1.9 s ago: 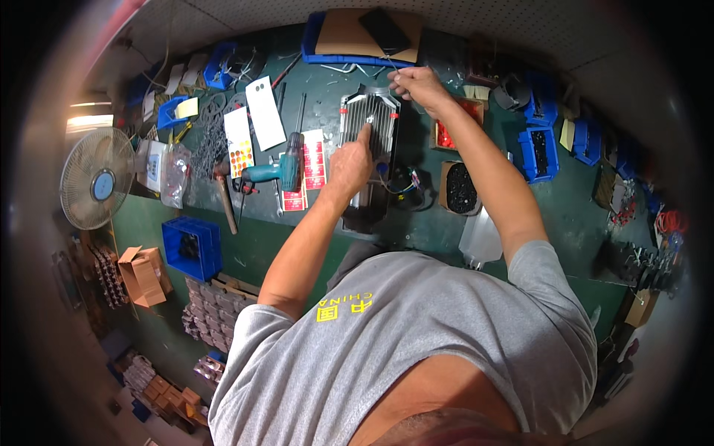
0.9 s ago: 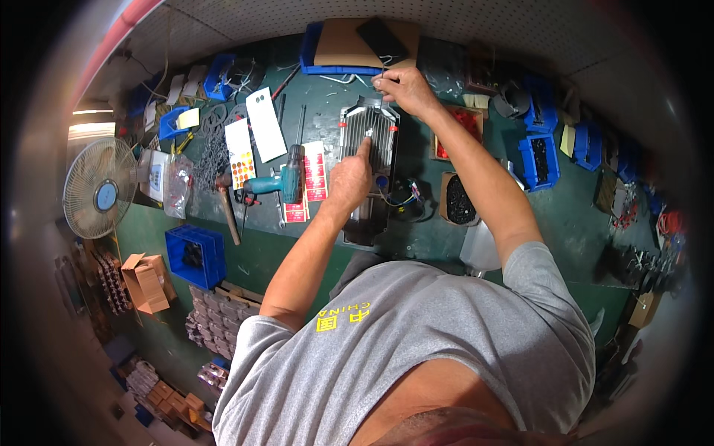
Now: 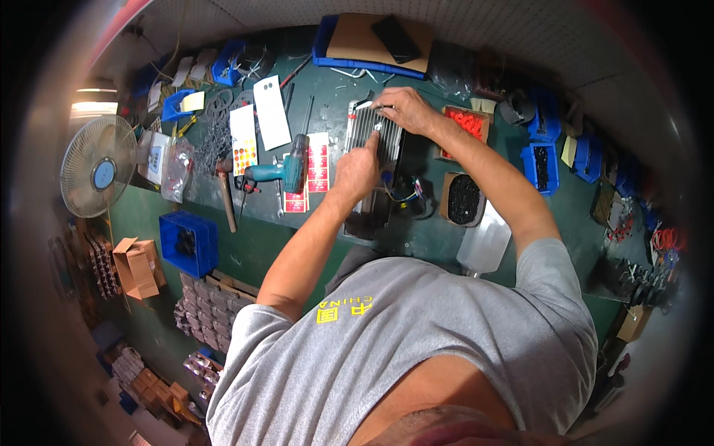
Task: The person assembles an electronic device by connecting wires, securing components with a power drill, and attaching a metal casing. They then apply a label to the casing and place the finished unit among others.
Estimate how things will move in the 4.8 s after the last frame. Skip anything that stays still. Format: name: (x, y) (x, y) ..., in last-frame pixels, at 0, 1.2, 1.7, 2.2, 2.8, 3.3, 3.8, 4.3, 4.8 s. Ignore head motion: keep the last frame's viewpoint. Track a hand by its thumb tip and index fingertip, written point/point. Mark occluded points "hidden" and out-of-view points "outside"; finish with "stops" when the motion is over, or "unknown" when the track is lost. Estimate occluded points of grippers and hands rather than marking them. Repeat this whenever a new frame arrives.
small hex key: (383, 106) (379, 123) (380, 125) (376, 123) (378, 124) (377, 122) (375, 160) (374, 166) hidden
left hand: (370, 156)/(371, 135) (377, 164)/(371, 157) (378, 167)/(370, 160) (377, 167)/(369, 161) (377, 168)/(370, 161) (379, 169)/(372, 162) (378, 170)/(371, 161) (368, 193)/(368, 180) (377, 200)/(377, 188)
right hand: (380, 113)/(374, 107) (384, 129)/(375, 121) (387, 128)/(376, 123) (383, 126)/(376, 121) (383, 127)/(375, 120) (381, 126)/(380, 122) (382, 165)/(378, 154) (377, 168)/(379, 154) (382, 164)/(406, 132)

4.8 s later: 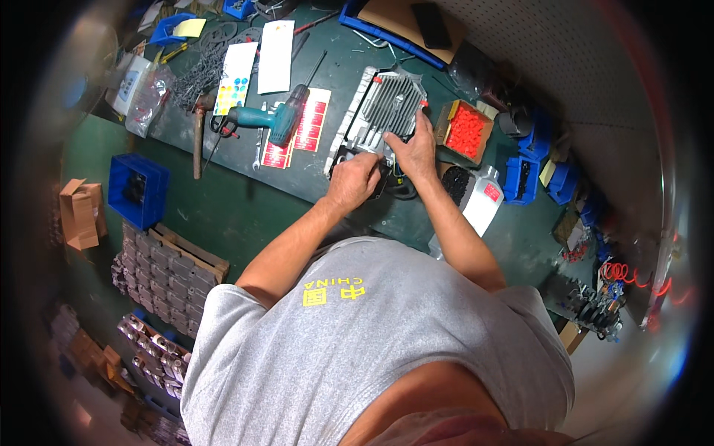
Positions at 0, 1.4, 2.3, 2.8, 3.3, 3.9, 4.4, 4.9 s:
silver wrench: (260, 139) (260, 139) (254, 141) (295, 174) (373, 172) hidden hidden hidden
left hand: (376, 169)/(379, 157) (293, 175)/(292, 163) (256, 154)/(245, 153) (302, 182)/(305, 175) (376, 176)/(378, 183) (382, 168)/(387, 175) (383, 157)/(386, 168) (375, 158)/(368, 168)
right hand: (388, 135)/(419, 111) (392, 128)/(411, 106) (398, 139)/(417, 115) (400, 136)/(412, 113) (396, 133)/(406, 111) stops

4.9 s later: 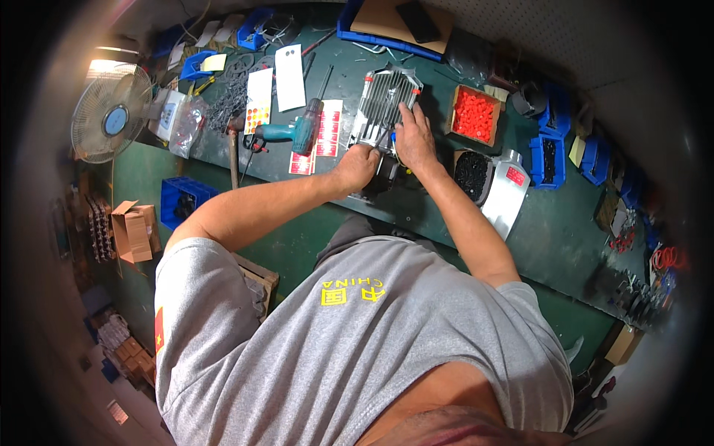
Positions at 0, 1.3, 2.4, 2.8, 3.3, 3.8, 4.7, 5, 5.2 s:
black control module with wires: (415, 173) (415, 173) (415, 173) (423, 165) (422, 161) (426, 199) (382, 184) (375, 190) (368, 192)
silver wrench: hidden (306, 135) (319, 178) (308, 165) stops
left hand: (379, 151)/(376, 162) (308, 156)/(305, 149) (314, 181)/(321, 180) (429, 193)/(434, 167) (427, 195)/(428, 171) (409, 182)/(413, 176) (365, 179)/(370, 164) (362, 200)/(368, 186) (358, 198)/(367, 184)
right hand: (400, 126)/(405, 104) (460, 180)/(460, 179) (403, 296)/(403, 296) (439, 286)/(438, 283) (445, 223)/(445, 217) (450, 201)/(457, 178) (408, 188)/(418, 180) (405, 175)/(412, 159) (399, 143)/(407, 128)

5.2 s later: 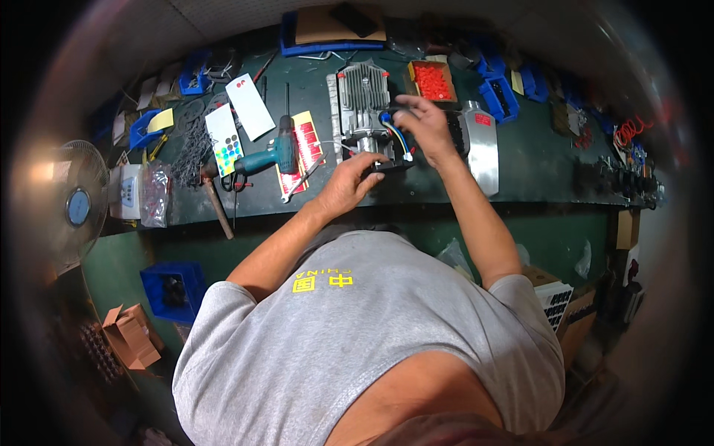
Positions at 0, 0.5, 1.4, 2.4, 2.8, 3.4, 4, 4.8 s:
black control module with wires: (393, 164) (424, 164) (415, 155) (421, 152) (422, 153) (420, 154) (420, 153) (412, 153)
left hand: (382, 176)/(385, 159) (391, 173)/(396, 164) (358, 153)/(354, 146) (397, 144)/(402, 134) (398, 145)/(401, 136) (403, 149)/(400, 143) (403, 147)/(400, 142) (378, 148)/(375, 142)
right hand: (399, 115)/(398, 102) (434, 155)/(432, 151) (413, 164)/(411, 142) (430, 146)/(411, 137) (431, 147)/(413, 135) (428, 148)/(412, 137) (426, 147)/(411, 135) (416, 145)/(401, 140)

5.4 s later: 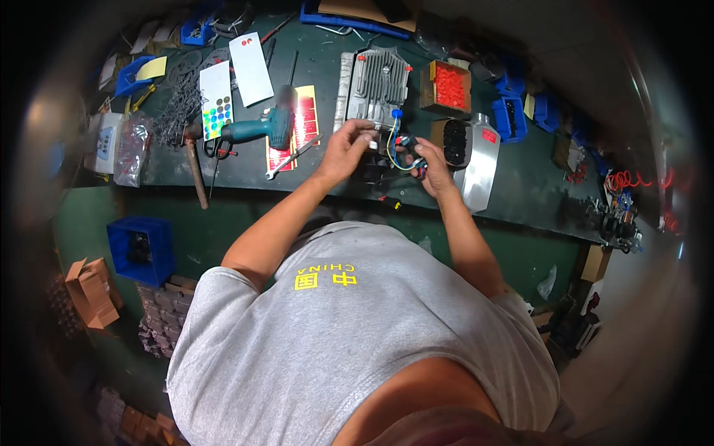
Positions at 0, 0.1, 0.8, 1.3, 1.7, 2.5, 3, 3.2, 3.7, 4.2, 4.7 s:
black control module with wires: (412, 154) (411, 154) (403, 153) (402, 154) (400, 153) (394, 158) (381, 167) (379, 168) (367, 139) stops
left hand: (369, 136)/(373, 128) (375, 140)/(379, 130) (388, 150)/(387, 146) (388, 152)/(386, 150) (388, 152)/(385, 150) (377, 160)/(388, 141) (366, 178)/(372, 154) (363, 181)/(373, 157) (358, 157)/(364, 135) (357, 157)/(362, 134) (352, 156)/(356, 133)
right hand: (417, 147)/(404, 142) (416, 146)/(403, 142) (410, 149)/(402, 136) (408, 151)/(401, 136) (408, 152)/(401, 136) (397, 155)/(388, 149) (391, 156)/(382, 145) (390, 142)/(380, 135) (400, 140)/(391, 134) (395, 140)/(392, 138) (393, 136)/(389, 141)

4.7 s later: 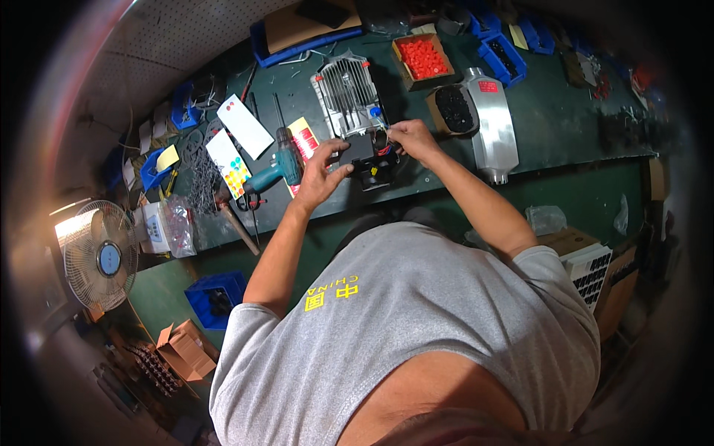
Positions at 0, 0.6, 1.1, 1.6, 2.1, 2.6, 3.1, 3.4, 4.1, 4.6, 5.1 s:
black control module with wires: (356, 149) (359, 152) (363, 152) (369, 152) (368, 152) (368, 143) stops
left hand: (352, 169)/(347, 146) (354, 171)/(349, 148) (358, 171)/(354, 148) (365, 170)/(360, 148) (362, 170)/(357, 149) (361, 164)/(355, 143) (360, 164)/(356, 142) (358, 164)/(356, 143) (359, 166)/(358, 144) (364, 138)/(327, 122) (367, 138)/(335, 118)
right hand: (387, 132)/(387, 138) (379, 134)/(384, 143) (382, 111)/(379, 105) (379, 110)/(383, 107) (391, 134)/(397, 132) (382, 144)/(391, 145) (384, 142)/(390, 143) (384, 143)/(388, 142) (383, 145)/(388, 142) (398, 146)/(396, 136) (406, 137)/(404, 137)

